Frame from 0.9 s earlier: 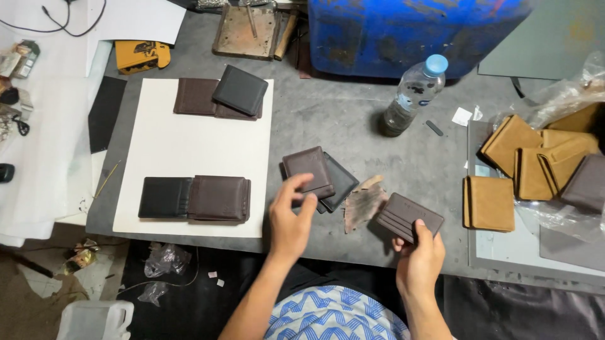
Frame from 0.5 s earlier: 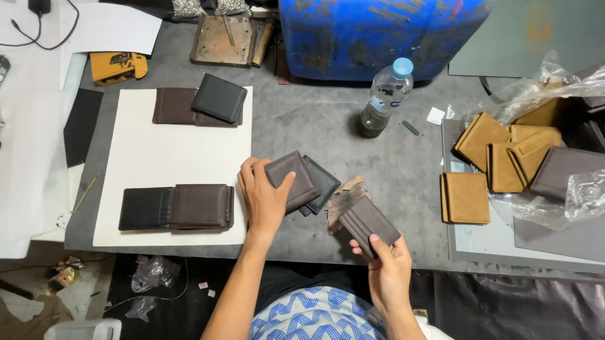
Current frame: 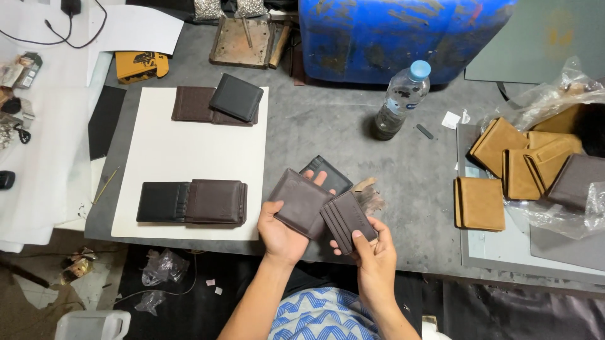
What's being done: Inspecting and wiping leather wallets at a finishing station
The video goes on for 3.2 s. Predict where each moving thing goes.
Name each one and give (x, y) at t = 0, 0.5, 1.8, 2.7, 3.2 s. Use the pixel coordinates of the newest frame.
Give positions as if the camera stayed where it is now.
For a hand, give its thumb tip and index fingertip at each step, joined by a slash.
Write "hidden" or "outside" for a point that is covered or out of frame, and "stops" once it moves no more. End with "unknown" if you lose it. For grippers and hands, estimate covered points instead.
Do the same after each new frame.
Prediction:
dark brown leather wallet: (300, 202) (301, 212) (298, 218) (266, 248) (254, 232)
brown leather card holder insert: (348, 221) (333, 241) (321, 237) (285, 271) (233, 246)
left hand: (283, 201)/(307, 174) (273, 195)/(320, 194) (280, 208)/(294, 183) (249, 240)/(253, 222) (221, 249)/(216, 222)
right hand: (356, 230)/(364, 219) (337, 242)/(340, 231) (331, 241)/(323, 212) (294, 241)/(291, 225) (263, 242)/(269, 225)

